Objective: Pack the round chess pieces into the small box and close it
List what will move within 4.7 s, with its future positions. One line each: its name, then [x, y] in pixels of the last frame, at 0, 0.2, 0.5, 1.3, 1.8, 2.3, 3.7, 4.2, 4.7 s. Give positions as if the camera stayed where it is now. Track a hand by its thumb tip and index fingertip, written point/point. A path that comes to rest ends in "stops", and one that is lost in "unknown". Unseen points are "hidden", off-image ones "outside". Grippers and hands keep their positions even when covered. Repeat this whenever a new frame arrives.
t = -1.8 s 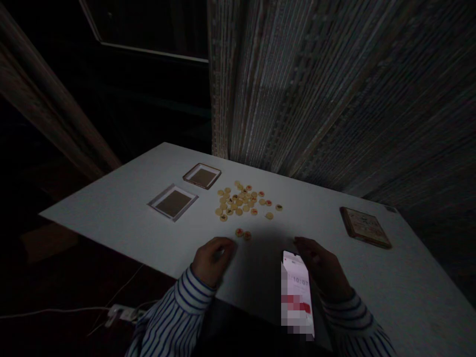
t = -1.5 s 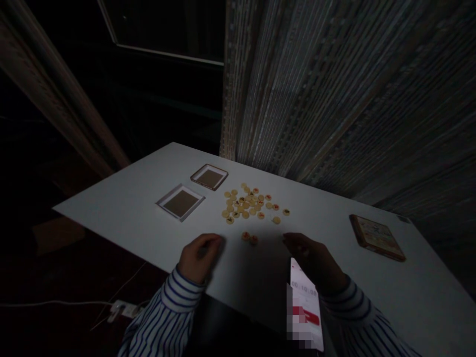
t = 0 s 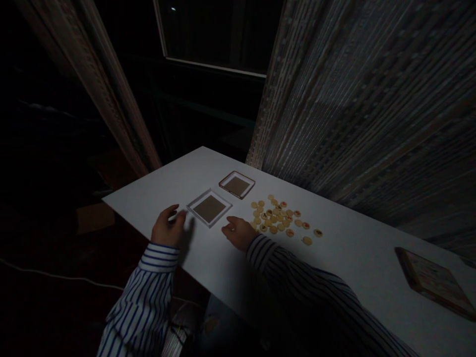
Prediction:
shallow white box tray with brown bottom: [209, 207] [209, 207] [209, 207] [210, 207] [212, 204] [219, 198] [280, 206] [304, 213] [321, 222]
left hand: [185, 212]/[178, 206] [185, 207]/[180, 201] [188, 205]/[184, 199] [194, 210]/[191, 199] [193, 206]/[191, 195] [200, 203]/[201, 195] [259, 215]/[258, 202] [283, 224]/[279, 208] [297, 232]/[293, 214]
right hand: [224, 230]/[223, 221] [221, 226]/[222, 219] [222, 222]/[221, 217] [220, 220]/[217, 219] [221, 218]/[220, 207] [235, 213]/[233, 198] [305, 227]/[300, 207] [332, 235]/[326, 216] [353, 246]/[343, 226]

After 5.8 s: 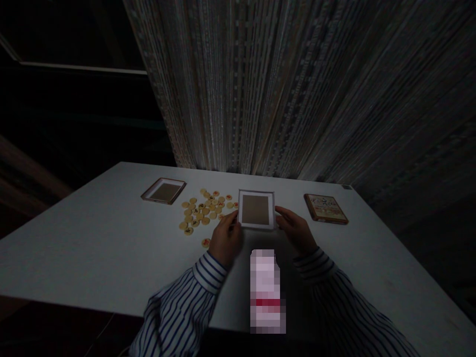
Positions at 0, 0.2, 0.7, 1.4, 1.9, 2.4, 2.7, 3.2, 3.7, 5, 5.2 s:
shallow white box tray with brown bottom: [256, 209] [260, 213] [265, 220] [265, 224] stops
left hand: [239, 224]/[239, 211] [244, 228]/[245, 215] [250, 235]/[253, 225] [249, 238]/[252, 228] [251, 239]/[255, 232] [249, 245]/[252, 241] [255, 254]/[260, 252] [258, 255]/[263, 256] [258, 255]/[263, 256] [252, 248]/[256, 237] [253, 248]/[256, 237]
right hand: [277, 218]/[272, 209] [280, 220]/[275, 212] [285, 229]/[280, 222] [283, 232]/[278, 225] [285, 235]/[280, 227] [290, 240]/[284, 235] [278, 256]/[270, 253] [279, 257]/[270, 255] [281, 257]/[272, 255] [288, 246]/[282, 237] [289, 245]/[282, 236]

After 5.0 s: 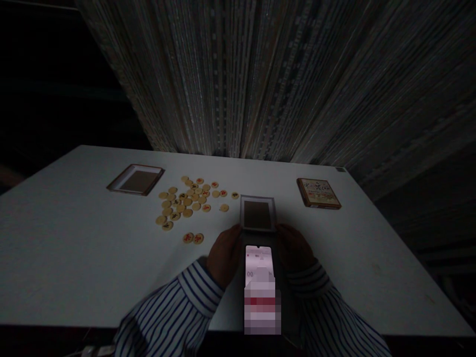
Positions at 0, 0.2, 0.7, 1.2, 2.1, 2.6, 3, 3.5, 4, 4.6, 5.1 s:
left hand: [240, 241]/[244, 228] [240, 241]/[244, 228] [235, 238]/[240, 232] [227, 239]/[231, 235] [183, 235]/[185, 232] [198, 239]/[199, 228] [201, 244]/[201, 228] [202, 244]/[202, 229] [202, 241]/[198, 231] stops
right hand: [278, 235]/[272, 225] [280, 234]/[273, 225] [282, 232]/[277, 226] [282, 232]/[278, 227] [257, 221]/[254, 223] [227, 217]/[230, 223] [219, 229]/[221, 234] [219, 233]/[221, 236] [220, 232]/[223, 235] [214, 231]/[214, 234] [206, 233]/[201, 234]

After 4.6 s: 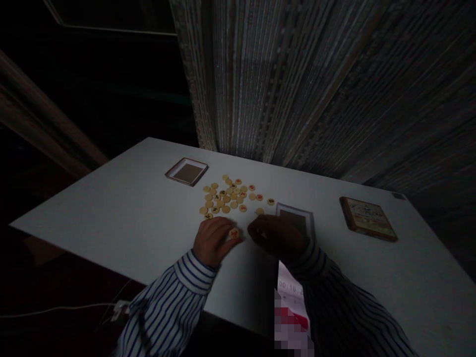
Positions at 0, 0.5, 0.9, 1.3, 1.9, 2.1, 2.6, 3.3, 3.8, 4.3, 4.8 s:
round wooden chess piece with red character: [234, 235] [240, 234] [249, 230] [259, 226] [270, 226] [273, 227] hidden hidden hidden hidden hidden
left hand: [241, 240]/[234, 227] [244, 240]/[240, 227] [254, 239]/[249, 223] [250, 225]/[255, 224] [268, 225]/[267, 219] [269, 225]/[269, 220] [286, 228]/[284, 227] [294, 230]/[292, 229] [283, 217]/[283, 219] [276, 222]/[279, 221] [276, 224]/[277, 220]
right hand: [252, 232]/[251, 235] [248, 232]/[243, 232] [255, 230]/[251, 230] [265, 223]/[260, 224] [277, 224]/[270, 224] [280, 225]/[273, 224] [290, 236]/[284, 231] [296, 237]/[294, 229] [303, 233]/[300, 226] [307, 233]/[302, 225] [311, 233]/[306, 226]

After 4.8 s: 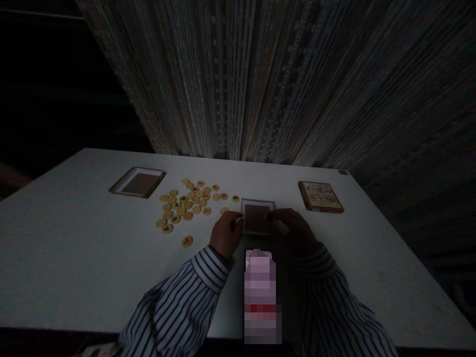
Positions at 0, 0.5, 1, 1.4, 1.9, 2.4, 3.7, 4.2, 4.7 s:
right hand: [271, 222]/[266, 217] [276, 223]/[272, 217] [275, 225]/[271, 220] [275, 225]/[271, 222] [274, 228]/[272, 228] stops

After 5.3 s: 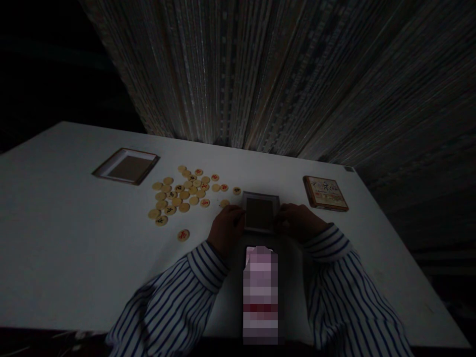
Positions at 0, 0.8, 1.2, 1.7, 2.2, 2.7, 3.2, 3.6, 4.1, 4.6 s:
left hand: [243, 216]/[248, 213] [243, 216]/[247, 212] [243, 217]/[247, 212] [243, 216]/[247, 212] [242, 217]/[246, 212] [241, 213]/[243, 211] [238, 213]/[242, 211] [207, 228]/[211, 232] [184, 236]/[177, 221] [186, 240]/[183, 232]
right hand: [274, 227]/[274, 226] [276, 224]/[275, 224] [283, 217]/[287, 223] [282, 219]/[286, 225] [282, 219]/[285, 225] [283, 203]/[285, 210] [272, 208]/[269, 210] [254, 221]/[247, 219] [234, 233]/[228, 233] [235, 238]/[229, 238]

